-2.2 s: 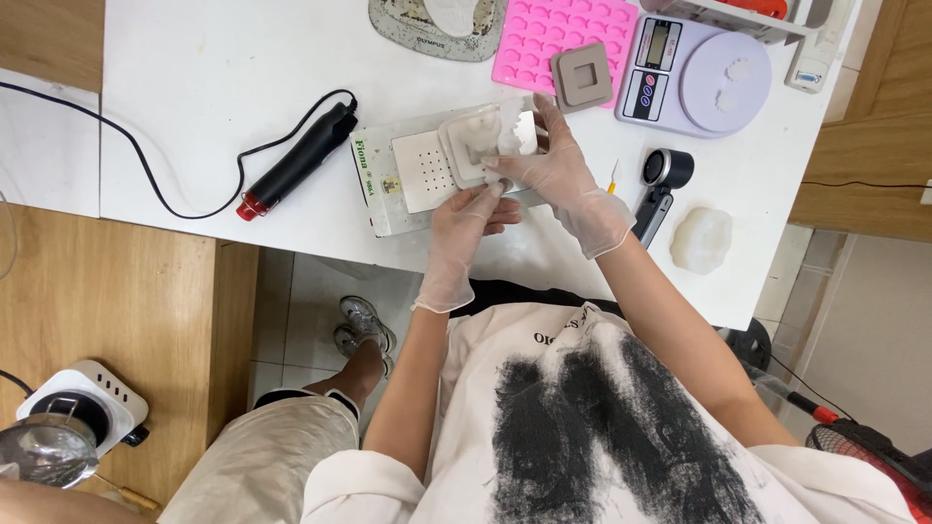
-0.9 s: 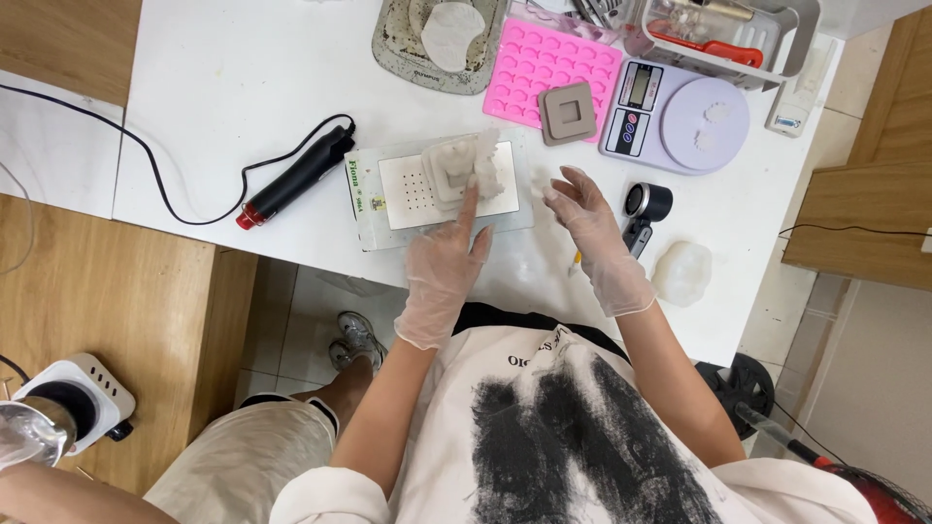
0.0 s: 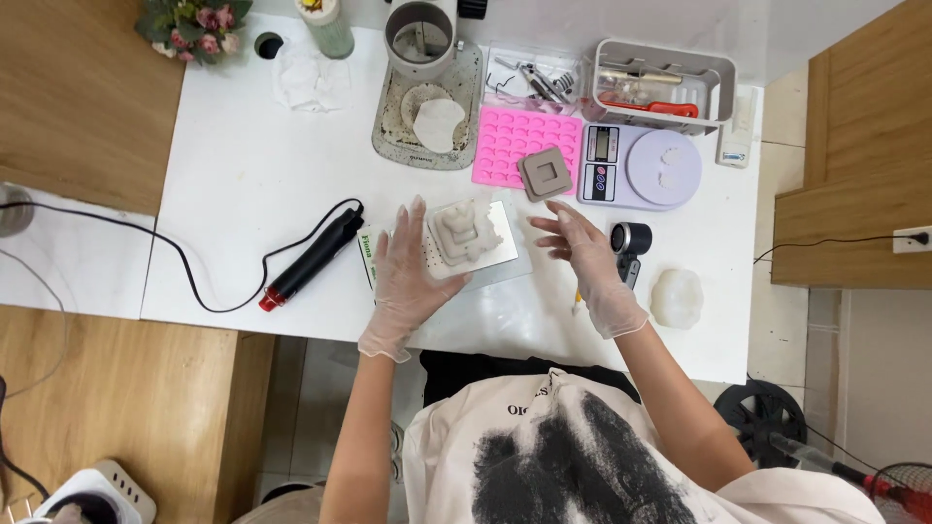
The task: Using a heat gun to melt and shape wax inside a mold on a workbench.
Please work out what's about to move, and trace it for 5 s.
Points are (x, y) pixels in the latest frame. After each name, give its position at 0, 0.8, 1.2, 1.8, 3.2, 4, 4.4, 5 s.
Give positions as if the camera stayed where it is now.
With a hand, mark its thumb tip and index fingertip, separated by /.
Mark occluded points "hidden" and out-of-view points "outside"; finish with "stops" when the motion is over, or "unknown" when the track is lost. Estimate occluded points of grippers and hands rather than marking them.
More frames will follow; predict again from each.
small white wax snowflake: (671, 156) (671, 156) (671, 156) (671, 156) (662, 148) (556, 238) (484, 253) (474, 249)
left hand: (465, 275)/(412, 202) (468, 284)/(422, 210) (462, 293)/(414, 231) (467, 296)/(419, 244) unknown
right hand: (564, 213)/(547, 206) (545, 232)/(519, 227) (534, 205)/(509, 205) (514, 187)/(492, 190) (658, 146)/(669, 146) (566, 230)/(568, 210) (502, 249)/(503, 243) (499, 267)/(492, 238)

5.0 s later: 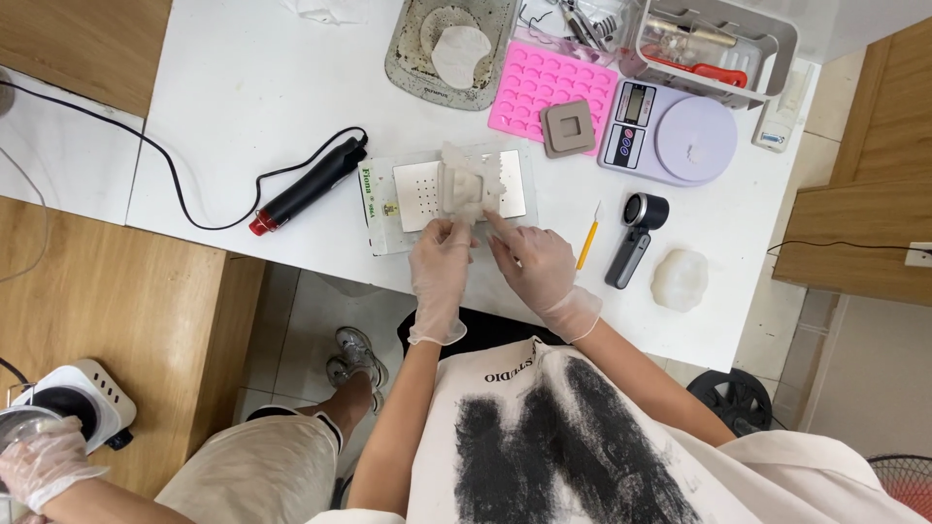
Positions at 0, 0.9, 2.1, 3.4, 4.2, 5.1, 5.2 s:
black heat gun with red nozzle: (309, 185) (309, 185) (309, 185) (306, 191) (238, 236) (447, 304) (441, 288)
small white wax snowflake: (470, 213) (467, 215) (456, 217) (554, 239) (555, 248) (529, 272) (528, 271)
left hand: (466, 218)/(469, 233) (469, 222)/(466, 236) (451, 220)/(449, 237) (343, 202)/(317, 156) (215, 191)/(206, 179) (494, 340)/(443, 314) (496, 340)/(448, 309)
right hand: (496, 236)/(492, 204) (492, 240)/(480, 201) (487, 249)/(467, 205) (559, 246)/(561, 226) (559, 254)/(565, 230) (538, 288)/(535, 267) (540, 284)/(537, 269)

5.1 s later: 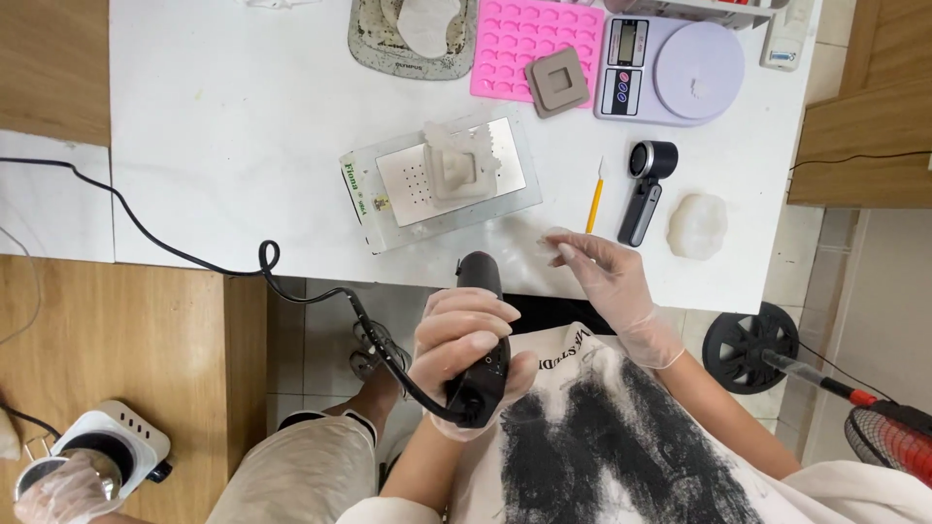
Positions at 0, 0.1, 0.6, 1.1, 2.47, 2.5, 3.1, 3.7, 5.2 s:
black heat gun with red nozzle: (479, 332) (468, 309) (474, 232) (489, 221) (507, 199) (506, 199) (505, 188) (498, 188) (485, 176)
small white wax snowflake: (548, 245) (547, 243) (530, 238) (514, 250) (509, 246) (509, 246) (510, 246) (510, 240) (476, 207)
left hand: (532, 345)/(475, 335) (533, 343)/(478, 326) (539, 327)/(505, 301) (543, 355)/(505, 305) (524, 377)/(530, 311) (524, 377)/(531, 312) (525, 358)/(531, 310) (518, 364)/(522, 313) (503, 374)/(511, 319)
right hand: (558, 257)/(552, 234) (560, 251)/(553, 235) (541, 231)/(540, 224) (522, 248)/(527, 245) (519, 246)/(521, 242) (519, 246)/(521, 242) (517, 245)/(520, 241) (521, 238)/(523, 234) (482, 206)/(516, 210)

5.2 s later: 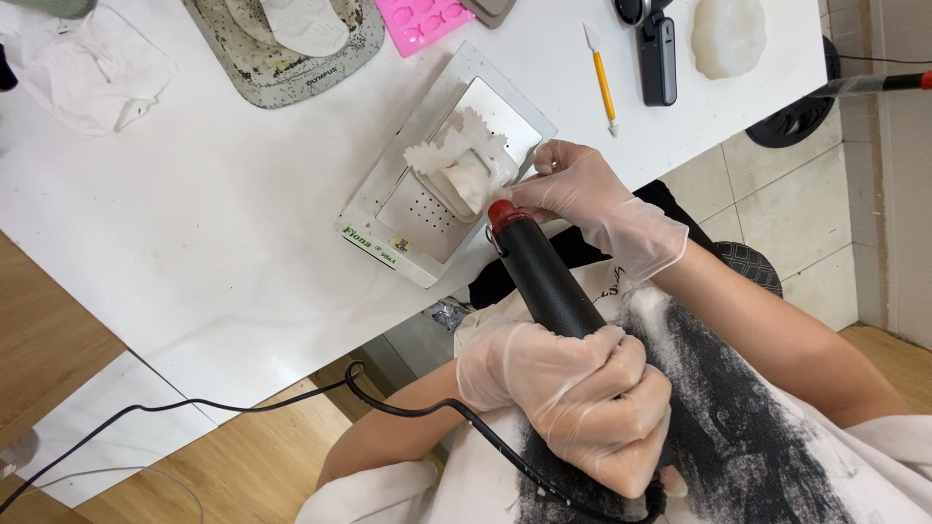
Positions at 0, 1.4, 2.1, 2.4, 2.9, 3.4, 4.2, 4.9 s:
black heat gun with red nozzle: (572, 327) (374, 336) (259, 273) (248, 271) (250, 270) (249, 281) stops
small white wax snowflake: (499, 198) (490, 198) (490, 193) (489, 193) (487, 192) (486, 194) (491, 204) (520, 254)
left hand: (672, 463)/(658, 416) (502, 381)/(448, 348) (329, 230)/(294, 230) (329, 228)/(299, 222) (334, 263)/(289, 212) (497, 274)/(494, 269) (484, 200)/(512, 227) (511, 256)/(548, 294)
right hand: (506, 194)/(543, 176) (499, 190)/(538, 171) (497, 188)/(521, 168) (495, 187)/(518, 169) (493, 187)/(521, 170) (493, 187)/(521, 175) (505, 192)/(534, 182) (553, 266)/(519, 247)

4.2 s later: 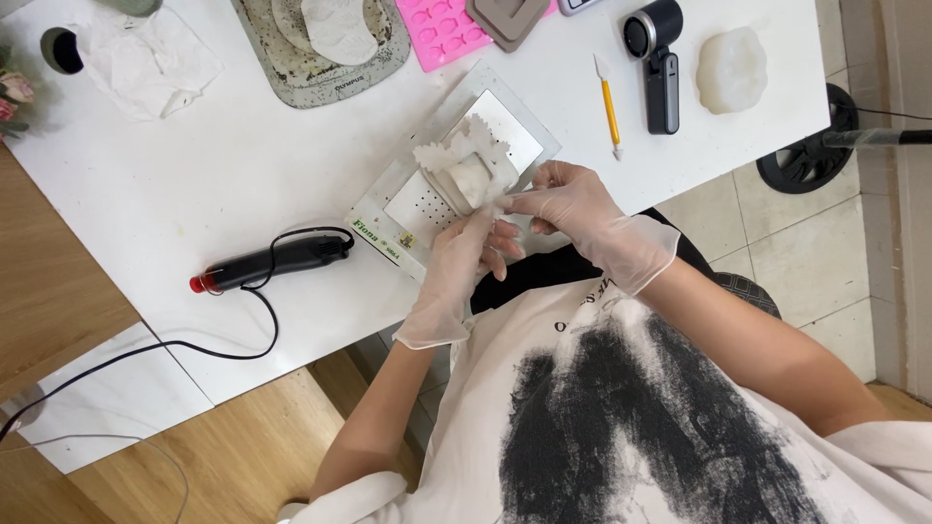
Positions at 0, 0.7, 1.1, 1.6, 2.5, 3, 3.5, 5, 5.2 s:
black heat gun with red nozzle: (272, 262) (272, 262) (246, 258) (249, 241) (150, 397) outside (417, 419) (567, 317) (552, 312)
small white wax snowflake: (495, 211) (515, 253) (525, 222) (551, 203) (591, 236) (564, 235) (552, 232) (535, 227) (533, 228)
left hand: (488, 206)/(513, 235) (508, 255)/(541, 296) (293, 262)/(272, 248) (293, 243)/(285, 212) (85, 438)/(69, 399) (351, 520)/(280, 431) (488, 357)/(423, 379) (654, 351)/(657, 374) (644, 366)/(650, 365)
right hand: (508, 201)/(537, 195) (546, 266)/(513, 242) (534, 241)/(520, 197) (568, 198)/(543, 198) (597, 257)/(595, 245) (581, 245)/(580, 232) (577, 251)/(565, 238) (554, 245)/(545, 233) (553, 247)/(548, 235)

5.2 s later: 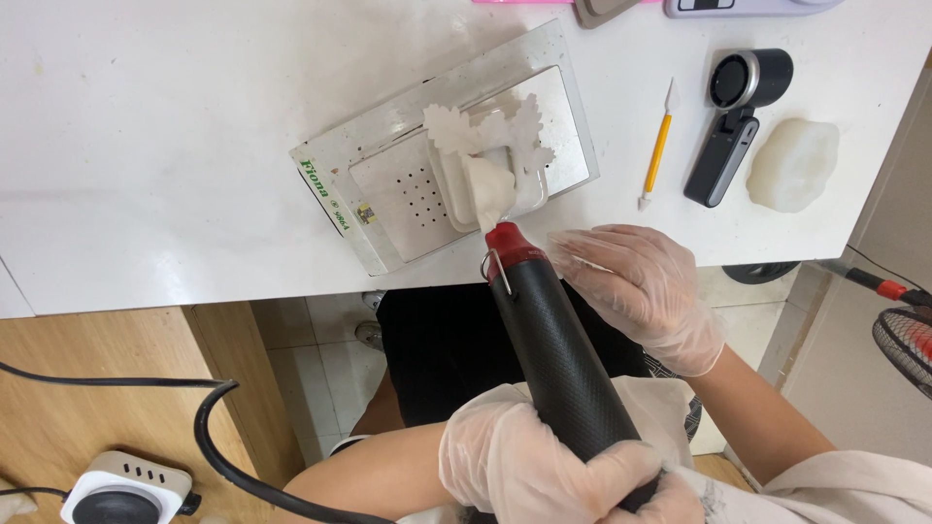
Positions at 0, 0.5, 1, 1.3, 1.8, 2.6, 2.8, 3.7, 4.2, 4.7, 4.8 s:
black heat gun with red nozzle: (568, 376) (572, 374) (571, 375) (569, 374) (569, 378) (473, 415) (467, 417) (330, 411) (336, 419) (266, 227) (254, 193)
small white wax snowflake: (553, 247) (553, 244) (552, 243) (551, 236) (542, 229) (504, 234) (509, 237) (513, 236) (512, 227) (521, 222) (522, 226)
left hand: (632, 454)/(642, 459) (645, 429)/(652, 453) (611, 403)/(628, 439) (619, 407)/(627, 430) (626, 437)/(616, 435) (557, 498)/(517, 443) (511, 439)/(522, 413) (448, 477)/(391, 399) (452, 490)/(394, 401) (367, 171)/(309, 152) (346, 115)/(295, 108)
right hand: (565, 276)/(571, 264) (562, 271)/(568, 255) (568, 266)/(569, 249) (569, 250)/(565, 236) (554, 240)/(554, 232) (540, 240)/(525, 226) (537, 242)/(527, 229) (528, 235)/(529, 231) (529, 227)/(533, 222) (536, 226)/(539, 223) (538, 228)/(540, 224)

